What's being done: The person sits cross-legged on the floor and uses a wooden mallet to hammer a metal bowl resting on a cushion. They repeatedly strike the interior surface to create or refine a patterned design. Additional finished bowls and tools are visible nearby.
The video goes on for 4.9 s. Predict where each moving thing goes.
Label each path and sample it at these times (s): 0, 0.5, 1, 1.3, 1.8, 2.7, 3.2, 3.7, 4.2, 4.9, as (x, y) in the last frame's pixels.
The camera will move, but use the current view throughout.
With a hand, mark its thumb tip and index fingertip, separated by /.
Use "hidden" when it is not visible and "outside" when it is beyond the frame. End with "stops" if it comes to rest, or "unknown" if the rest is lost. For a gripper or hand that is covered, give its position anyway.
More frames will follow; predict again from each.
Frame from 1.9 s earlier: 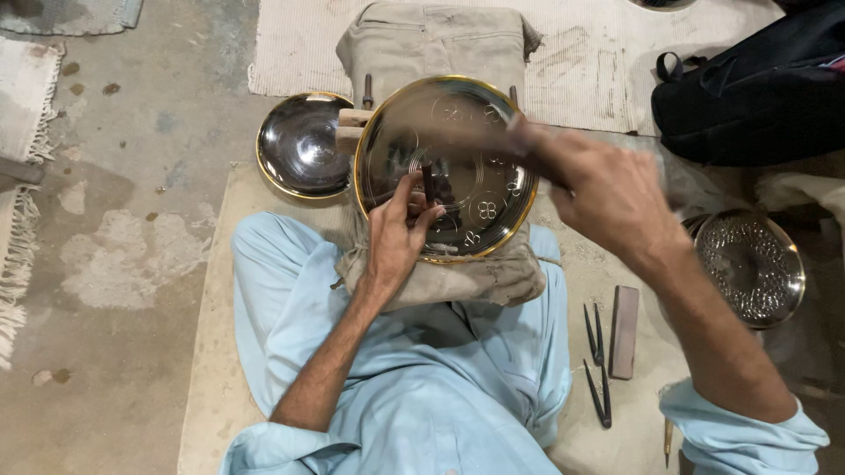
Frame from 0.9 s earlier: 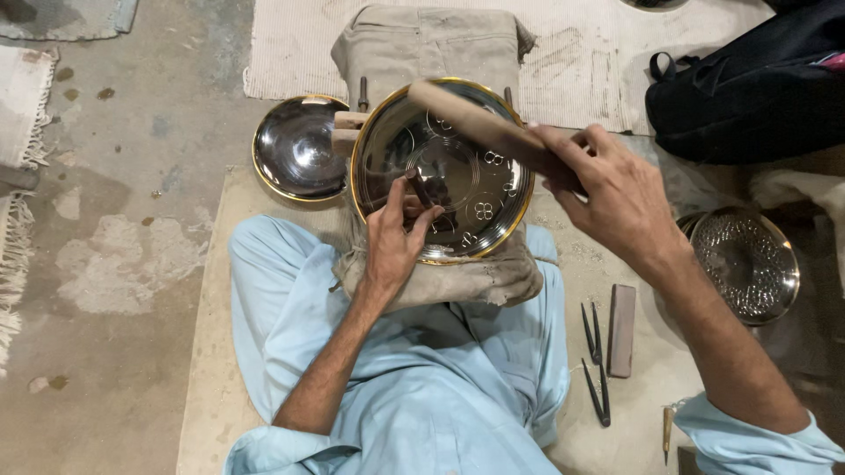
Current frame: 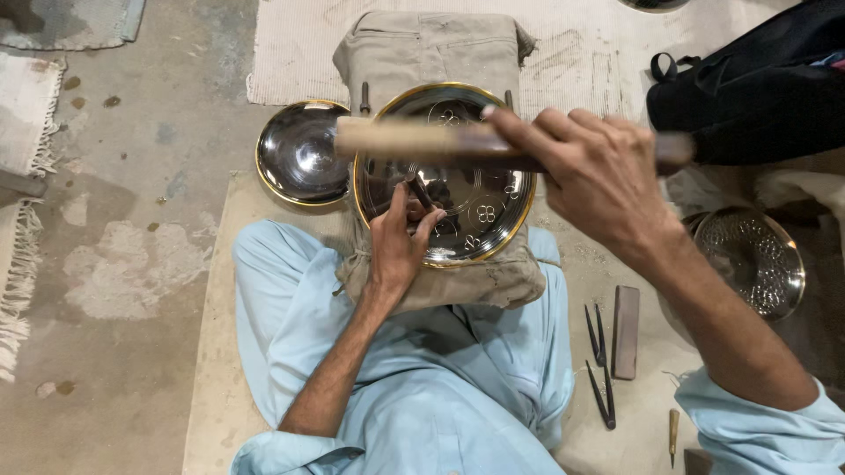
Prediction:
long wooden mallet: (515, 145) (542, 148) (557, 155) (557, 164) (548, 171) (559, 231) (554, 239) (597, 258) (590, 245) (590, 221)
small metal chisel: (422, 193) (422, 191) (432, 187) (444, 192) (459, 202) (476, 213) (478, 211) (457, 207) (465, 213) (468, 213)
left hand: (441, 210)/(420, 193) (442, 210)/(423, 184) (446, 212)/(429, 176) (450, 217)/(439, 178) (453, 222)/(461, 184) (459, 233)/(490, 199) (446, 234)/(486, 199) (454, 230)/(468, 190) (452, 236)/(475, 197) (445, 239)/(475, 201)
right hand: (540, 151)/(501, 119) (563, 152)/(510, 127) (572, 150)/(523, 128) (578, 166)/(539, 139) (588, 210)/(574, 166) (584, 259)/(578, 231) (586, 270)/(577, 245) (534, 286)/(541, 282) (575, 264)/(590, 217) (570, 246)/(580, 211)

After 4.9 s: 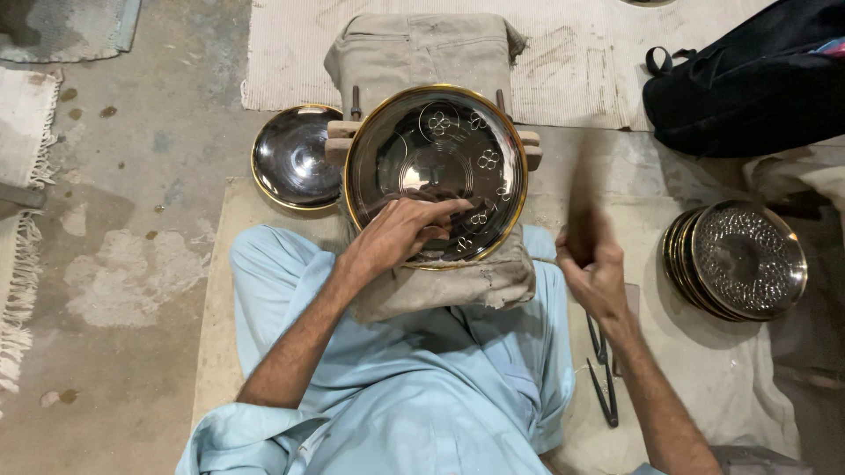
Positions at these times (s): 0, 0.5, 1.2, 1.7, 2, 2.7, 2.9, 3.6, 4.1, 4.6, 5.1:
long wooden mallet: (585, 218) (569, 186) (547, 166) (542, 162) (549, 165) (551, 162) (554, 166) (526, 135) (589, 203) (586, 266) (591, 298)
small metal chisel: (462, 211) (449, 202) (419, 197) (406, 204) (416, 197) (422, 197) (424, 197) (434, 196) (459, 208) (478, 223) (485, 248)
left hand: (440, 237)/(468, 198) (438, 228)/(446, 189) (430, 219)/(415, 181) (429, 221)/(401, 189) (434, 219)/(412, 187) (438, 220)/(418, 182) (437, 218)/(418, 182) (443, 222)/(431, 184) (451, 233)/(465, 196) (452, 243)/(481, 214) (456, 249)/(493, 233)
right hand: (566, 243)/(575, 208) (562, 217)/(578, 161) (559, 175)/(504, 141) (540, 157)/(485, 142) (559, 168)/(513, 142) (558, 166)/(510, 138) (561, 169)/(513, 142) (562, 185)/(553, 131) (580, 231)/(600, 184) (573, 277)/(601, 240) (568, 286)/(567, 295)

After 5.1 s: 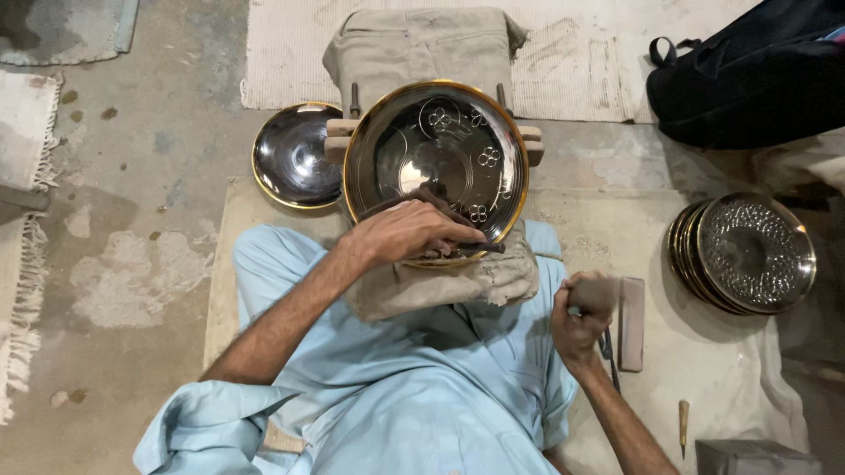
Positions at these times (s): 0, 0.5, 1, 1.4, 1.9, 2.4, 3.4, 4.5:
long wooden mallet: (590, 296) (546, 198) (573, 158) (611, 269) (591, 296) (570, 329) (534, 287) (548, 239)
small metal chisel: (481, 247) (434, 177) (465, 194) (495, 220) (493, 244) (489, 259) (477, 243) (465, 207)
left hand: (451, 249)/(489, 232) (433, 212)/(432, 161) (457, 221)/(472, 179) (467, 239)/(504, 212) (463, 237)/(501, 235) (457, 243)/(490, 247) (454, 232)/(493, 235) (451, 230)/(475, 196)
right hand: (567, 284)/(565, 293) (521, 230)/(539, 202) (536, 196)/(558, 175) (545, 281)/(557, 278) (543, 302)/(560, 296) (539, 314)/(551, 308) (545, 306)/(549, 297) (566, 261)/(582, 221)

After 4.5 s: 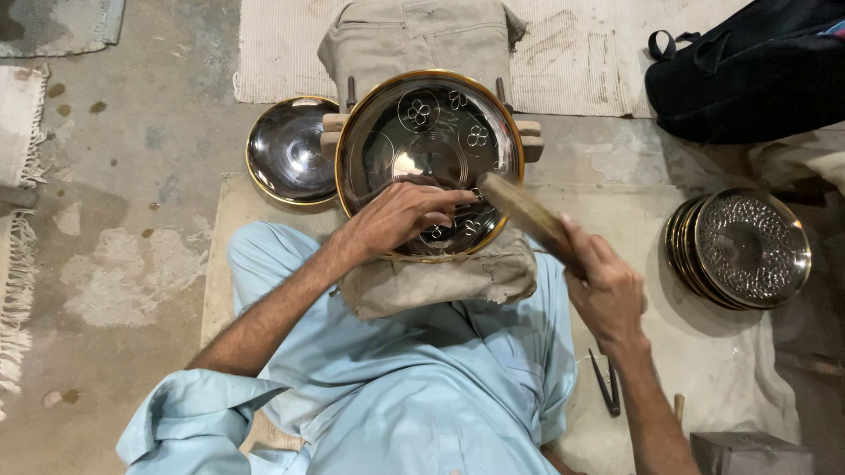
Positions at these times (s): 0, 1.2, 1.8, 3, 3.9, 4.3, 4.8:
long wooden mallet: (548, 234) (526, 143) (492, 124) (556, 219) (597, 245) (539, 261) (611, 299)
small metal chisel: (465, 202) (425, 184) (409, 186) (467, 199) (469, 214) (474, 229) (475, 196)
left hand: (450, 225)/(474, 191) (431, 211)/(420, 171) (426, 212)/(404, 174) (452, 229)/(477, 190) (454, 230)/(483, 204) (446, 233)/(483, 217) (454, 222)/(482, 189)
right hand: (566, 255)/(582, 214) (564, 189)/(549, 132) (544, 168)/(509, 122) (573, 254)/(581, 229) (557, 271)/(574, 249) (558, 281)/(564, 270) (547, 297)/(563, 293)

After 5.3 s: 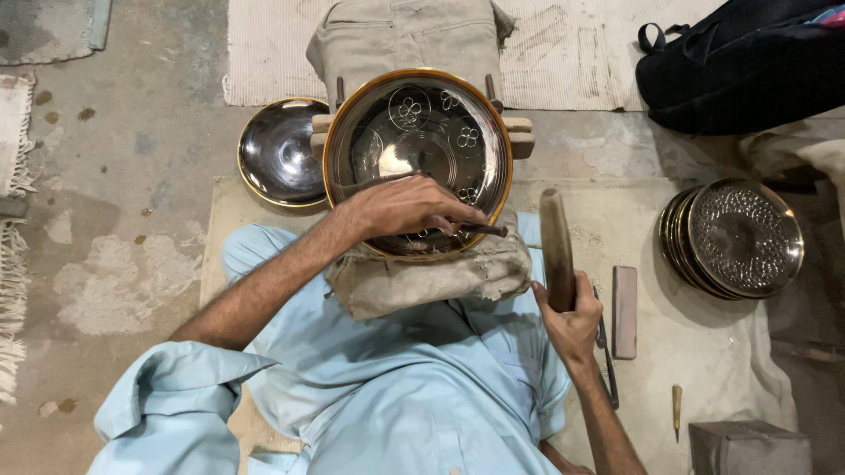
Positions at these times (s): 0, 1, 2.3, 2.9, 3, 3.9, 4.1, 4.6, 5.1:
long wooden mallet: (557, 257) (588, 255) (541, 200) (545, 151) (492, 122) (550, 183) (567, 139) (569, 170) (575, 207)
small metal chisel: (483, 230) (480, 223) (419, 181) (411, 185) (411, 182) (439, 186) (446, 187) (449, 191) (453, 200)
left hand: (451, 236)/(488, 217) (450, 231)/(482, 210) (429, 209)/(410, 170) (428, 207)/(405, 166) (427, 208)/(404, 167) (436, 217)/(433, 177) (437, 217)/(441, 178) (440, 218)/(449, 178) (440, 225)/(457, 185)
right hand: (534, 284)/(557, 279) (549, 275)/(568, 271) (564, 248)/(573, 200) (552, 160)/(514, 122) (551, 159)/(524, 102) (571, 205)/(548, 151) (567, 205)/(577, 137) (574, 222)/(583, 162) (568, 236)/(578, 192)

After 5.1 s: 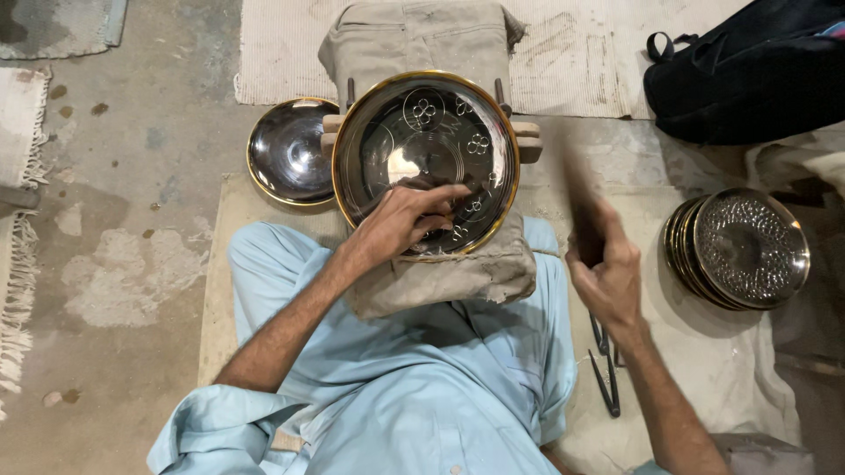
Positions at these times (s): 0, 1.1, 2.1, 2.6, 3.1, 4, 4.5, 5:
long wooden mallet: (584, 211) (538, 267) (549, 143) (602, 171) (540, 224) (568, 242) (573, 191) (559, 187)
small metal chisel: (462, 201) (476, 236) (383, 181) (445, 203) (462, 217) (460, 217) (449, 207) (441, 205)
left hand: (449, 225)/(467, 186) (454, 232)/(491, 227) (409, 217)/(389, 167) (439, 235)/(444, 188) (441, 241)/(468, 206) (423, 240)/(463, 208) (434, 235)/(447, 195) (433, 230)/(439, 190)
right hand: (576, 240)/(587, 196) (555, 278)/(562, 264) (523, 187)/(543, 163) (520, 235)/(531, 222) (554, 267)/(568, 220) (558, 275)/(564, 226) (563, 247)/(577, 193) (560, 240)/(558, 190)

